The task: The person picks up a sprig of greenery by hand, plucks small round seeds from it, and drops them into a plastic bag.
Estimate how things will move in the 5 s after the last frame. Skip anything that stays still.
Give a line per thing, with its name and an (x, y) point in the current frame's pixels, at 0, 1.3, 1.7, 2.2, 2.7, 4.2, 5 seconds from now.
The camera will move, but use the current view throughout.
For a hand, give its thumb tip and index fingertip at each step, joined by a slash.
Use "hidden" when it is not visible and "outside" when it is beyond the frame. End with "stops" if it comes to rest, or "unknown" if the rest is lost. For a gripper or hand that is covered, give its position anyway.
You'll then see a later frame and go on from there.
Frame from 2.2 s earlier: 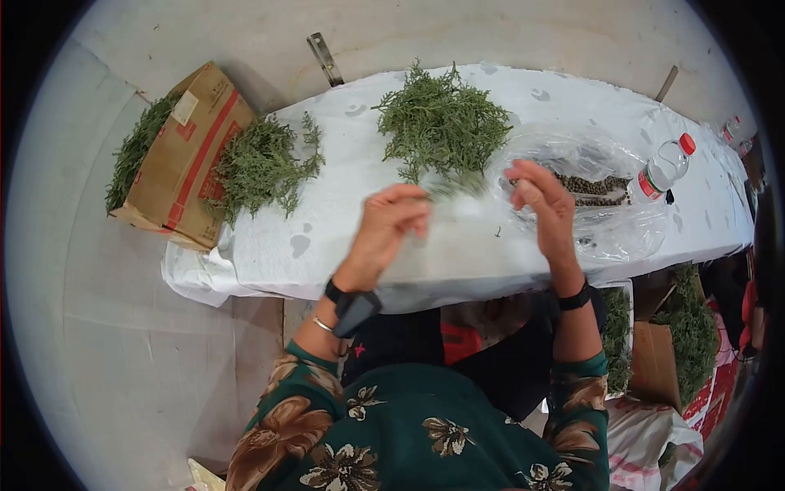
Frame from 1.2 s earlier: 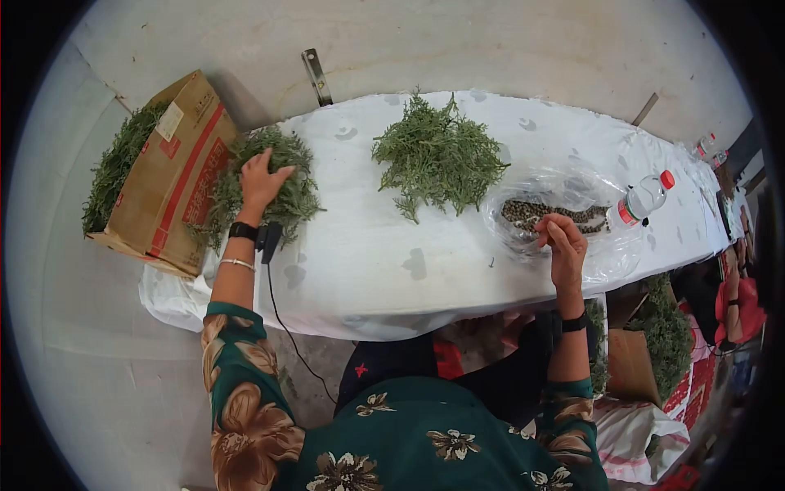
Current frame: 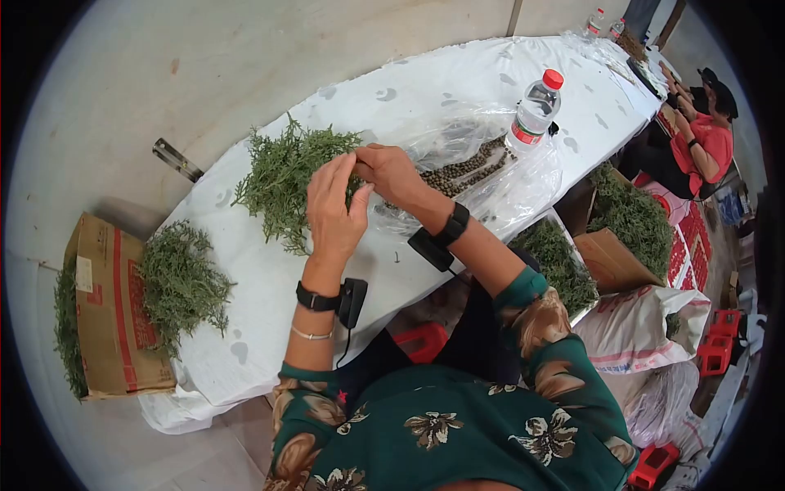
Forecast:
green cypress sprig: hidden (367, 224) (397, 236) (416, 229) (468, 194) (430, 232) (431, 233)
left hand: (361, 183)/(351, 165) (354, 193)/(357, 177) (404, 211)/(408, 209) (401, 208)/(410, 205) (416, 206)/(416, 195) (391, 192)/(399, 181) (387, 193)/(394, 184)
right hand: (358, 164)/(358, 153) (398, 187)/(391, 178) (398, 195)/(392, 179) (413, 180)/(404, 175) (470, 160)/(460, 155) (415, 192)/(414, 191) (415, 196)/(413, 196)

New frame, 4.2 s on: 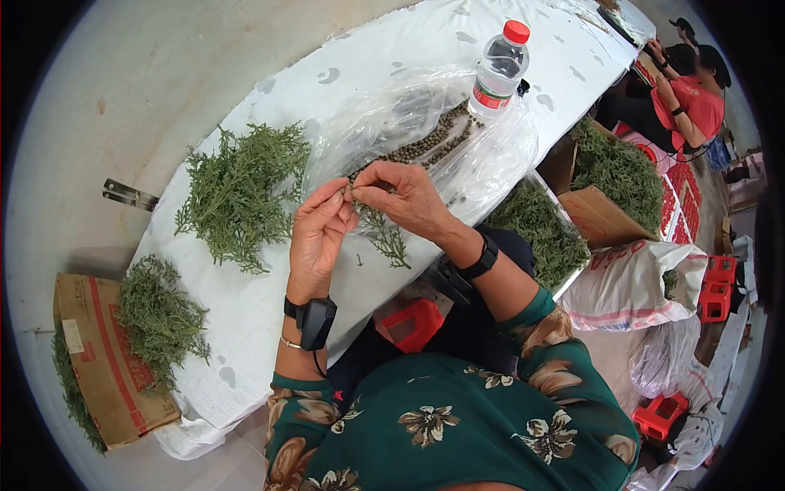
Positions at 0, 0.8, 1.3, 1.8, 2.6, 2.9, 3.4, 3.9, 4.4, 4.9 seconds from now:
left hand: (335, 195)/(342, 180) (330, 197)/(338, 185) (334, 196)/(341, 187) (337, 196)/(344, 188) (343, 198)/(350, 190) (346, 201)/(351, 193) (341, 198)/(346, 189) (342, 198)/(347, 190) (345, 200)/(350, 192) (345, 203)/(350, 195)

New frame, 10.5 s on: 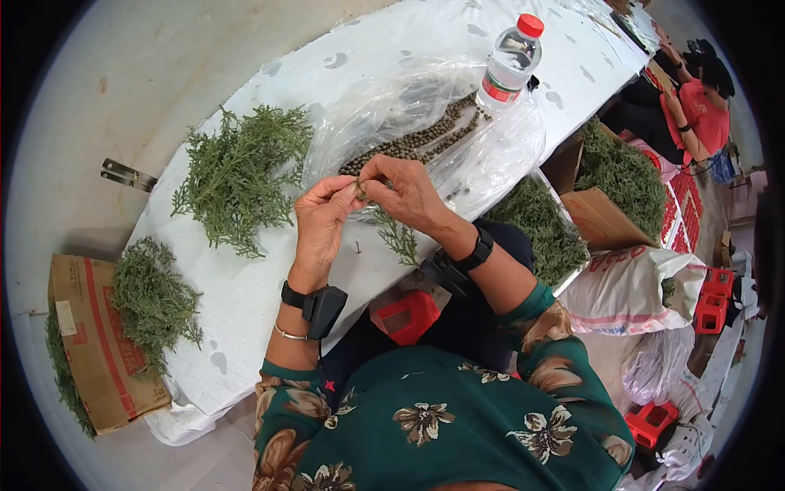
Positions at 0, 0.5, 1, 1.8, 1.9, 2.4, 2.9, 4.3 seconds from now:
green cypress sprig: (396, 234) (259, 263) hidden hidden hidden hidden hidden hidden
small green cypress sprig: hidden hidden hidden hidden hidden (288, 201) (301, 241) (347, 206)
left hand: (353, 187)/(356, 177) (198, 247)/(200, 234) (112, 329)/(106, 322) (228, 180)/(220, 168) (227, 188)/(220, 179) (219, 213)/(216, 213) (261, 220)/(243, 208) (277, 234)/(273, 234)
right hand: (371, 184)/(369, 184) (354, 170)/(349, 166) (331, 186)/(330, 180) (392, 175)/(394, 169) (395, 173)/(398, 167) (350, 202)/(350, 184) (323, 254)/(315, 228) (389, 208)/(380, 190)

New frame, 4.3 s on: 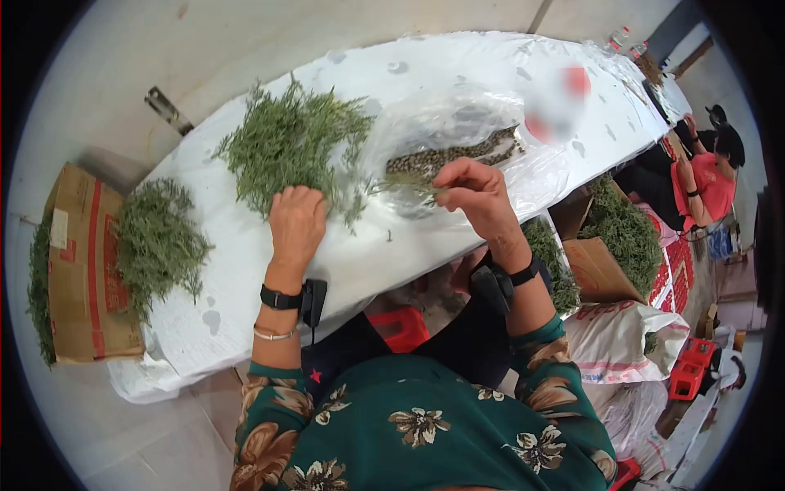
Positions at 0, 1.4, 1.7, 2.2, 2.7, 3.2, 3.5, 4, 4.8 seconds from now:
small green cypress sprig: (406, 187) (440, 178) (444, 174) (435, 198) (430, 200) (433, 202) (450, 203) (485, 193) (464, 189)
left hand: (319, 202)/(315, 201) (432, 179)/(432, 168) (436, 184)/(433, 170) (416, 170)/(420, 162) (414, 166)/(416, 162) (419, 168)/(420, 164) (417, 168)/(418, 164) (412, 176)/(410, 160) (418, 169)/(417, 160)
right hand: (443, 197)/(439, 179) (440, 163)/(437, 152) (455, 156)/(446, 153) (439, 171)/(444, 163) (428, 176)/(426, 172) (434, 175)/(428, 170) (450, 169)/(445, 166) (483, 153)/(481, 152) (454, 162)/(452, 159)

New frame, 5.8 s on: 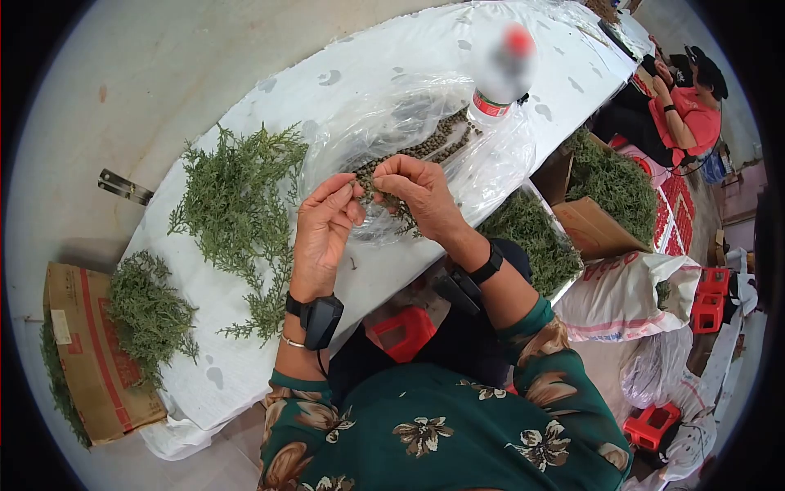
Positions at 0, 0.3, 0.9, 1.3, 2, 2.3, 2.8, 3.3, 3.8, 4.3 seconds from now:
small green cypress sprig: (400, 211) (388, 215) (370, 196) (373, 197) (374, 198) (374, 198) (385, 220) stops

